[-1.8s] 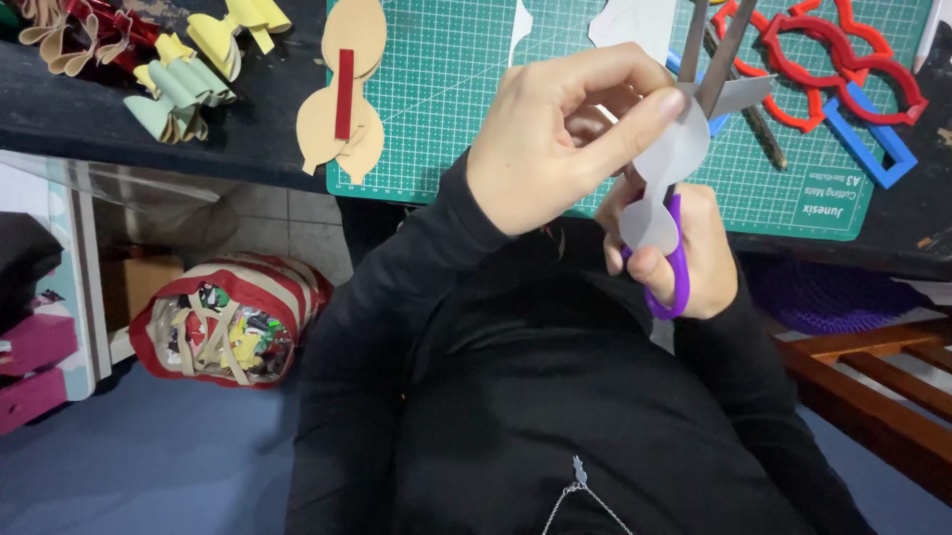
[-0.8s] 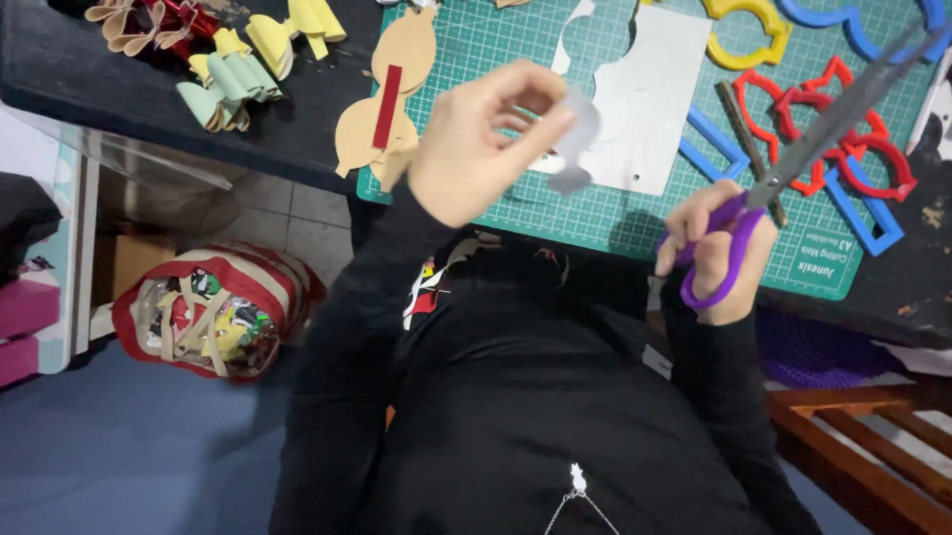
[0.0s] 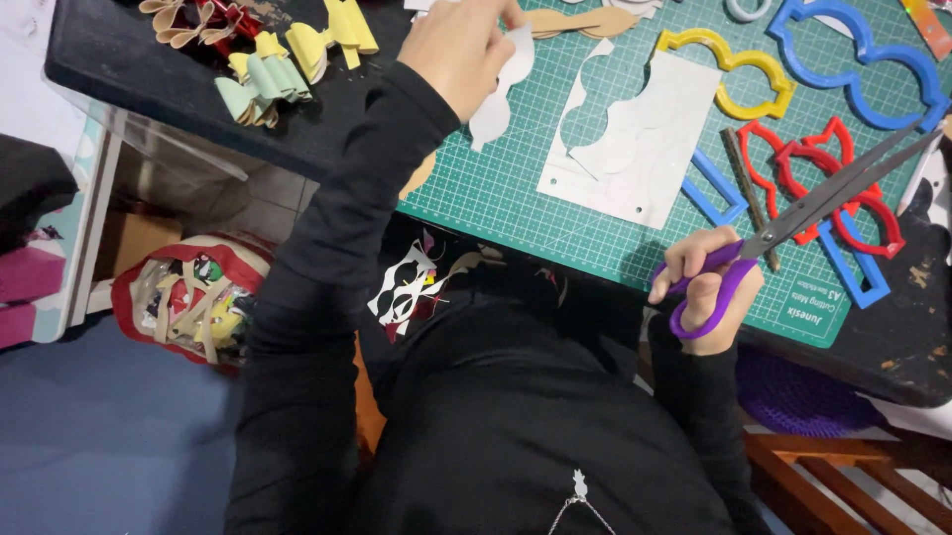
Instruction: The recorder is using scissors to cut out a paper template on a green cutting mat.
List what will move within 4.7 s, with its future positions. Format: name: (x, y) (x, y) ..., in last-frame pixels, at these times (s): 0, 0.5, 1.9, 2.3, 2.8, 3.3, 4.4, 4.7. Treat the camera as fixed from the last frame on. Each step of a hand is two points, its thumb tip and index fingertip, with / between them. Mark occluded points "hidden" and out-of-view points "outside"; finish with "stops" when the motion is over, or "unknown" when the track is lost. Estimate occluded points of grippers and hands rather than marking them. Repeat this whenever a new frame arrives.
purple-handled scissors: (763, 241) (762, 237) (831, 222) (785, 216) (782, 222) (680, 305) (646, 263) (648, 262)
white bow-shaped paper template: (501, 86) hidden (514, 103) stops
white bow-shaped paper template: (622, 129) (622, 129) (669, 221) (645, 172) (657, 158) (648, 144) (672, 145) (673, 143)
left hand: (509, 37)/(511, 25) (617, 103)/(600, 61) (647, 230)/(672, 159) (632, 143)/(628, 53) (636, 222)/(629, 218) (631, 194)/(631, 183) (647, 217)/(635, 215) (649, 219)/(641, 210)
right hand: (710, 287)/(692, 267) (704, 284)/(689, 264) (702, 220)/(755, 238) (675, 225)/(728, 238) (673, 219)/(718, 236) (630, 354)/(637, 328) (600, 326)/(612, 301) (599, 326)/(613, 306)

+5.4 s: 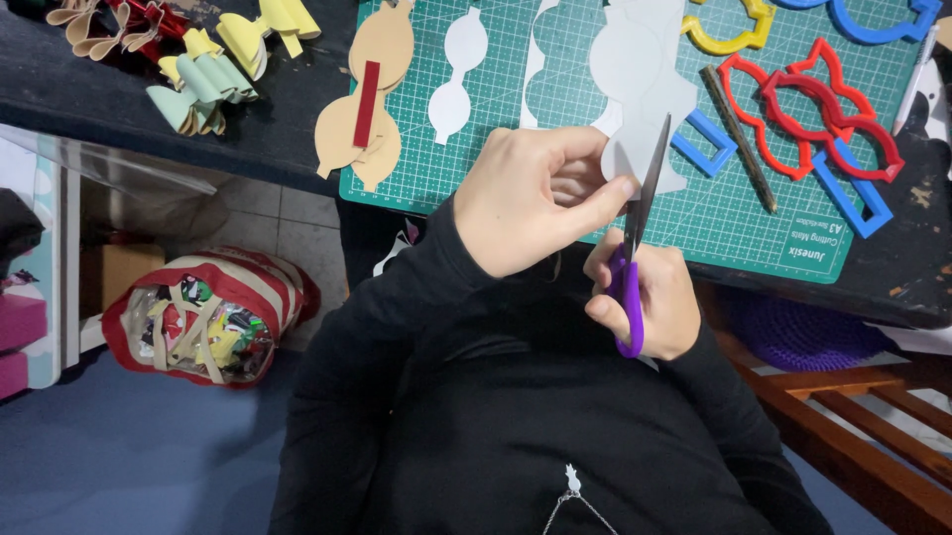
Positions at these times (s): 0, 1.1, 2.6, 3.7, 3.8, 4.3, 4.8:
purple-handled scissors: (632, 232) (637, 224) (645, 216) (647, 219) stops
white bow-shaped paper template: (637, 101) (607, 115) (621, 107) (628, 105) (633, 108) (636, 108) (640, 112)
left hand: (627, 186)/(621, 177) (639, 187)/(611, 202) (634, 179)/(617, 104) (629, 171)/(600, 38) (629, 180)/(609, 42) (627, 174)/(613, 30) (628, 174)/(622, 26)
right hand: (583, 306)/(602, 280) (601, 298)/(585, 263) (604, 298)/(604, 266) (606, 296)/(621, 278) (610, 299)/(619, 272) (609, 297)/(628, 281) (605, 304)/(630, 283)

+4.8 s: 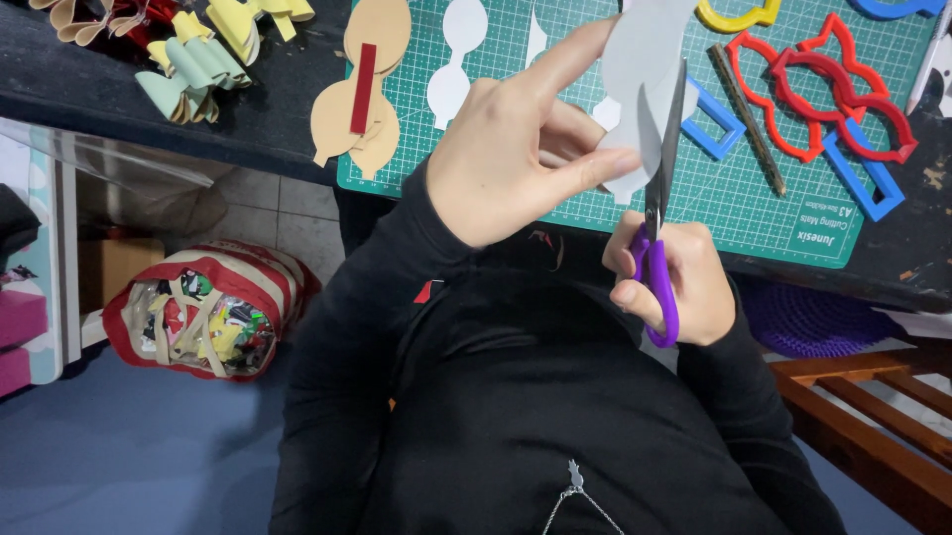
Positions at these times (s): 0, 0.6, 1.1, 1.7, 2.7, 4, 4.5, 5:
purple-handled scissors: (656, 208) (658, 200) (667, 205) (676, 203) (675, 200) (651, 211) (643, 212) (644, 216)
white bow-shaped paper template: (643, 95) (661, 92) (672, 91) (690, 105) (689, 119) (659, 137) (654, 140) (647, 151)
left hand: (630, 161)/(624, 3) (631, 157)/(635, 0) (624, 160)/outside (624, 169)/(678, 14) (617, 165)/(711, 24) (648, 172)/(638, 102) (633, 158)/(632, 146) (628, 164)/(618, 160)
right hand: (606, 296)/(633, 274) (611, 286)/(632, 263) (621, 302)/(656, 273) (637, 307)/(664, 268) (645, 303)/(677, 266) (601, 288)/(620, 267) (591, 290)/(616, 263) (587, 293)/(604, 260)

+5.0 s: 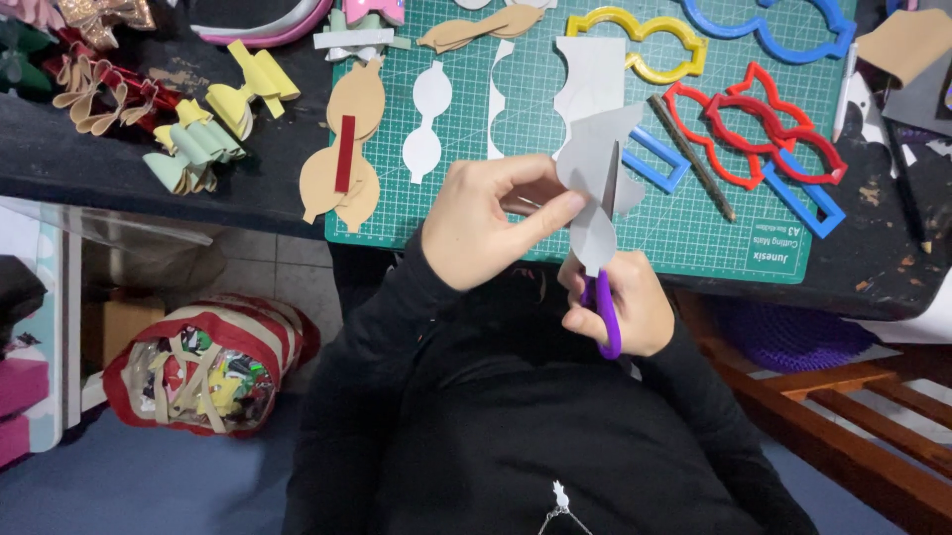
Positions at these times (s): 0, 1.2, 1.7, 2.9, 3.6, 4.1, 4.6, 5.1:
white bow-shaped paper template: (595, 189) (592, 208) (590, 208) (601, 203) (607, 198) (603, 196) (605, 206) (598, 207)
left hand: (578, 202)/(571, 198) (581, 215)/(572, 215) (579, 221)/(570, 221) (590, 203)/(577, 208) (597, 204)/(588, 210) (592, 198)/(590, 198) (595, 204)/(588, 202) (590, 202)/(578, 206)
right hand: (557, 320)/(574, 287) (570, 327)/(584, 302) (567, 322)/(581, 295) (570, 314)/(566, 287) (580, 308)/(555, 251) (575, 307)/(575, 287) (589, 307)/(569, 270) (583, 304)/(588, 289)

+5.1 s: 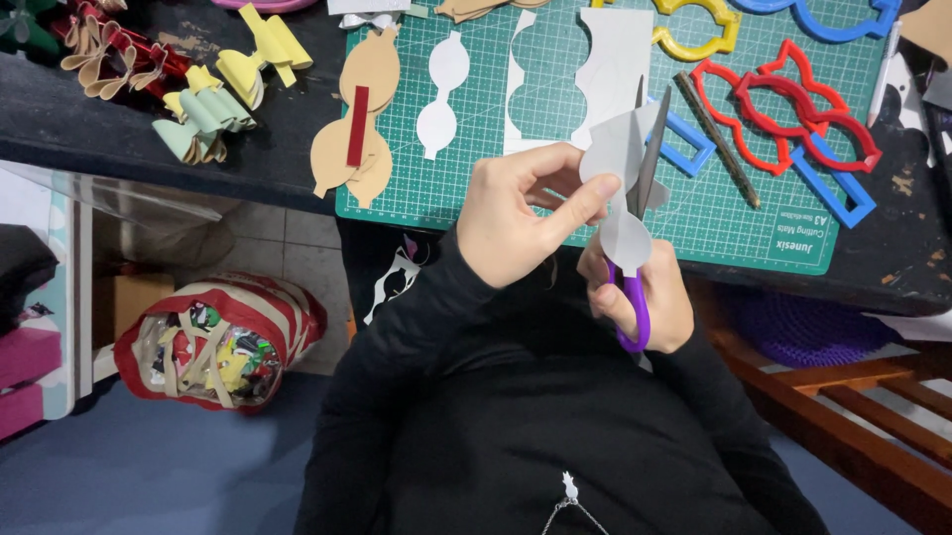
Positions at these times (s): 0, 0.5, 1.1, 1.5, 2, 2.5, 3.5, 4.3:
white bow-shaped paper template: (619, 193) (618, 198) (613, 196) (606, 194) (605, 196) (599, 195) (592, 206) (595, 210)
left hand: (610, 187)/(597, 193) (616, 183)/(606, 176) (614, 187)/(611, 181) (615, 182)/(613, 176) (615, 187)/(614, 180) (611, 185)/(607, 179) (609, 182)/(602, 180) (616, 190)/(606, 188)
right hand: (598, 294)/(603, 279) (604, 290)/(602, 280) (605, 297)/(617, 283) (603, 301)/(613, 285) (603, 300)/(620, 285) (602, 306)/(630, 285) (610, 309)/(638, 276) (612, 305)/(642, 276)

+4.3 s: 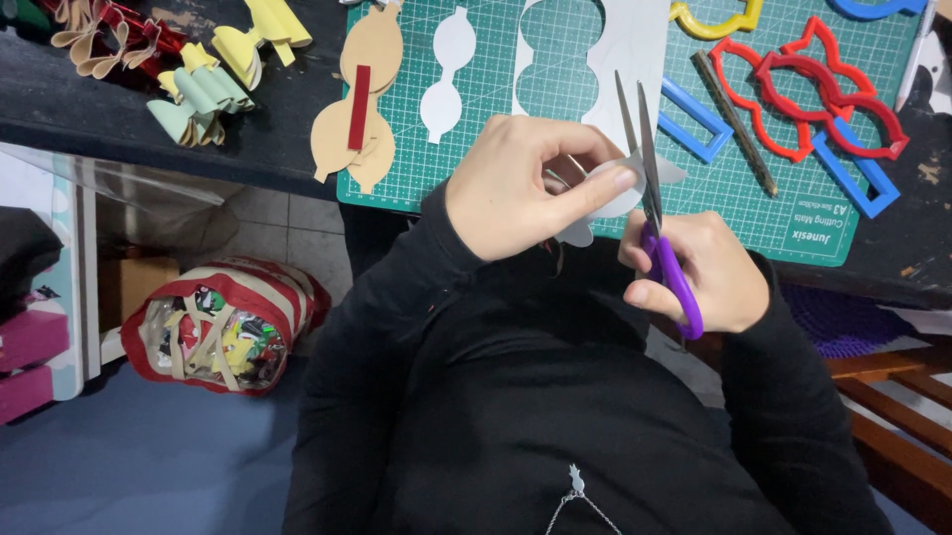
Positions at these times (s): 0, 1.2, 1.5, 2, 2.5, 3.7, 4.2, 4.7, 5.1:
purple-handled scissors: (653, 214) (638, 204) (642, 204) (655, 208) (722, 180) (639, 220) (742, 188) (730, 192) (715, 192)
white bow-shaped paper template: (602, 201) (618, 216) (613, 204) (570, 196) (567, 182) (439, 80) (438, 92) stops
white sheet with bow-shaped cutout: (626, 65) (626, 65) (626, 65) (626, 65) (626, 65) (626, 65) (626, 65) (606, 174) (613, 212)
left hand: (624, 180)/(614, 178) (632, 168)/(631, 171) (634, 167)/(631, 159) (618, 161)/(611, 154) (592, 143)/(593, 133) (440, 39)/(439, 13) (544, 139)/(533, 77) (561, 271)/(576, 206) (556, 261)/(572, 240)
right hand: (618, 299)/(650, 269) (593, 273)/(593, 266) (602, 276)/(609, 264) (629, 294)/(659, 262) (652, 236)/(684, 238) (598, 283)/(635, 261) (659, 241)/(699, 234) (658, 239)/(694, 233) (661, 240)/(680, 229)

